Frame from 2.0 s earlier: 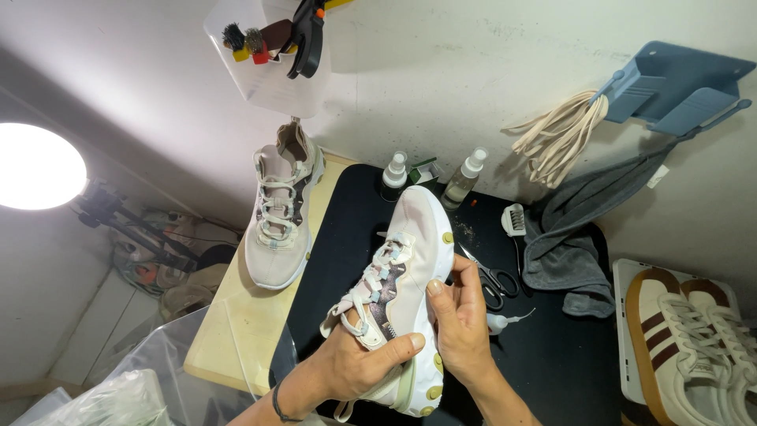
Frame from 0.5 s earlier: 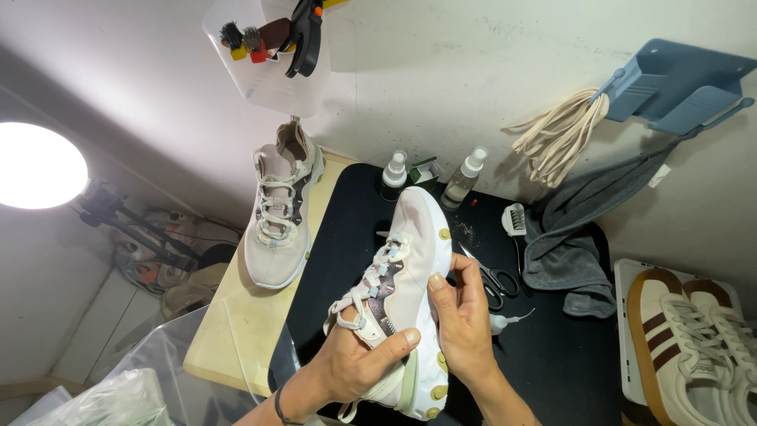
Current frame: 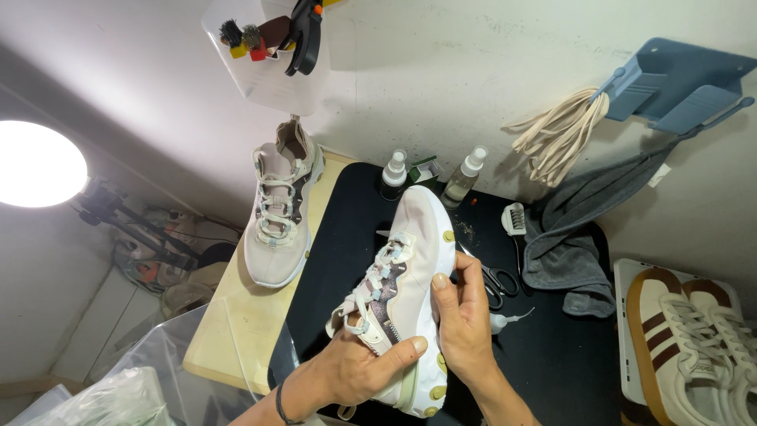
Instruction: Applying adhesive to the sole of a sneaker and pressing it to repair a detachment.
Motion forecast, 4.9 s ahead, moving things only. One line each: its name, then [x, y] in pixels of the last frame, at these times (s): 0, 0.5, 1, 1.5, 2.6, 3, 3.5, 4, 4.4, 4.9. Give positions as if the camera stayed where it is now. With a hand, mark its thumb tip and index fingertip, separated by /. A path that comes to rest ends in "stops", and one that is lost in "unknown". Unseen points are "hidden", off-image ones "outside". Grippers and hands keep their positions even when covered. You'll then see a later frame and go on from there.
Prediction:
beige sneaker with white sole: [403, 296] [402, 297] [403, 298] [404, 299] [405, 301] [403, 301] [403, 300] [404, 303] [407, 309] [409, 315]
left hand: [424, 341]/[431, 291] [429, 355]/[442, 295] [435, 359]/[446, 299] [427, 344]/[434, 281] [411, 311]/[430, 275] [403, 310]/[414, 277] [400, 298]/[428, 276] [400, 308]/[413, 264] [438, 363]/[406, 303] [431, 415]/[417, 359]
right hand: [438, 277]/[437, 262] [438, 275]/[436, 262] [442, 274]/[437, 263] [451, 269]/[441, 276] [448, 277]/[436, 267] [450, 277]/[437, 271] [452, 274]/[439, 276] [444, 279]/[439, 265] [443, 280]/[428, 239] [445, 280]/[430, 241]

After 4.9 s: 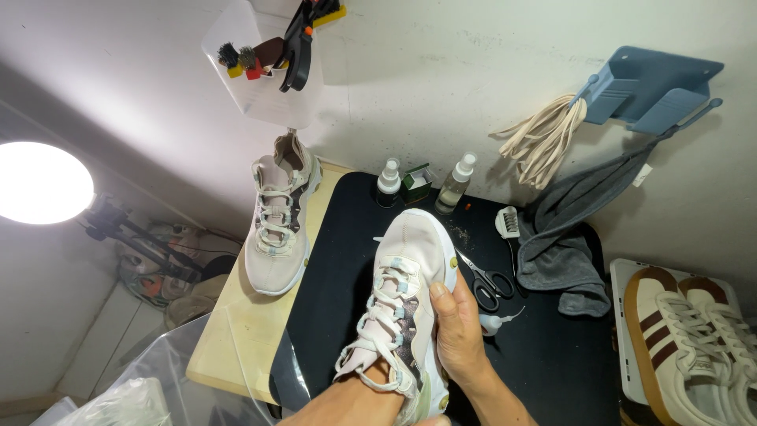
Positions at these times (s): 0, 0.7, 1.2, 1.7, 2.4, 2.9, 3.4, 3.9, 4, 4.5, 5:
beige sneaker with white sole: [403, 317] [404, 316] [399, 307] [408, 296] [398, 295] [404, 304] [409, 300] [398, 297] [396, 297] stops
small glue bottle with long nozzle: [491, 322] [491, 322] [491, 322] [491, 322] [491, 322] [487, 322] [499, 324] [525, 321] [531, 325] [543, 318] [528, 322]
left hand: [425, 413]/[413, 360] [430, 280]/[404, 201] [424, 261]/[413, 210] [441, 258]/[427, 212] [423, 254]/[414, 213] [428, 261]/[417, 217] [434, 255]/[421, 213] [420, 248]/[404, 202] [417, 246]/[404, 200] stops
right hand: [437, 282]/[423, 246] [435, 285]/[424, 247] [443, 269]/[415, 245] [454, 266]/[427, 249] [449, 324]/[446, 290] [474, 333]/[497, 307] [486, 332]/[493, 302] [512, 326]/[531, 314] [518, 325]/[534, 314] [535, 320]/[539, 303] [514, 325]/[536, 310]

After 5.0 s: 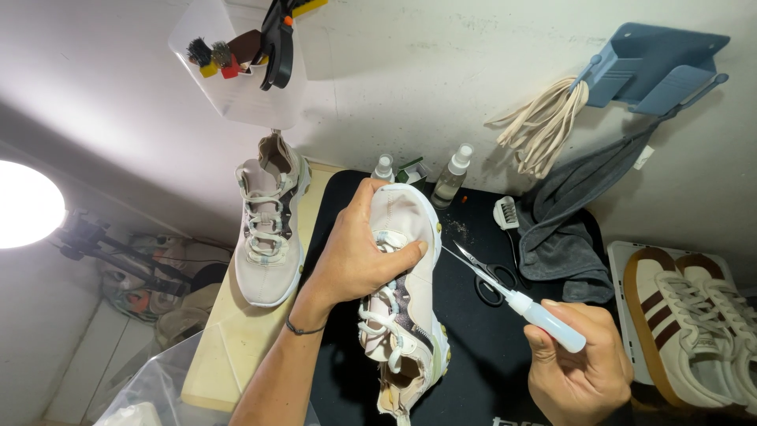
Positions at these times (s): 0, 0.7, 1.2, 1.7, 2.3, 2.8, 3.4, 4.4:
small glue bottle with long nozzle: [545, 322] [549, 323] [537, 323] [531, 323] stops
right hand: [530, 325]/[552, 307] [535, 327]/[557, 308] [523, 326]/[548, 309] [516, 324]/[540, 308] [515, 327]/[538, 309] [516, 327]/[539, 312] stops

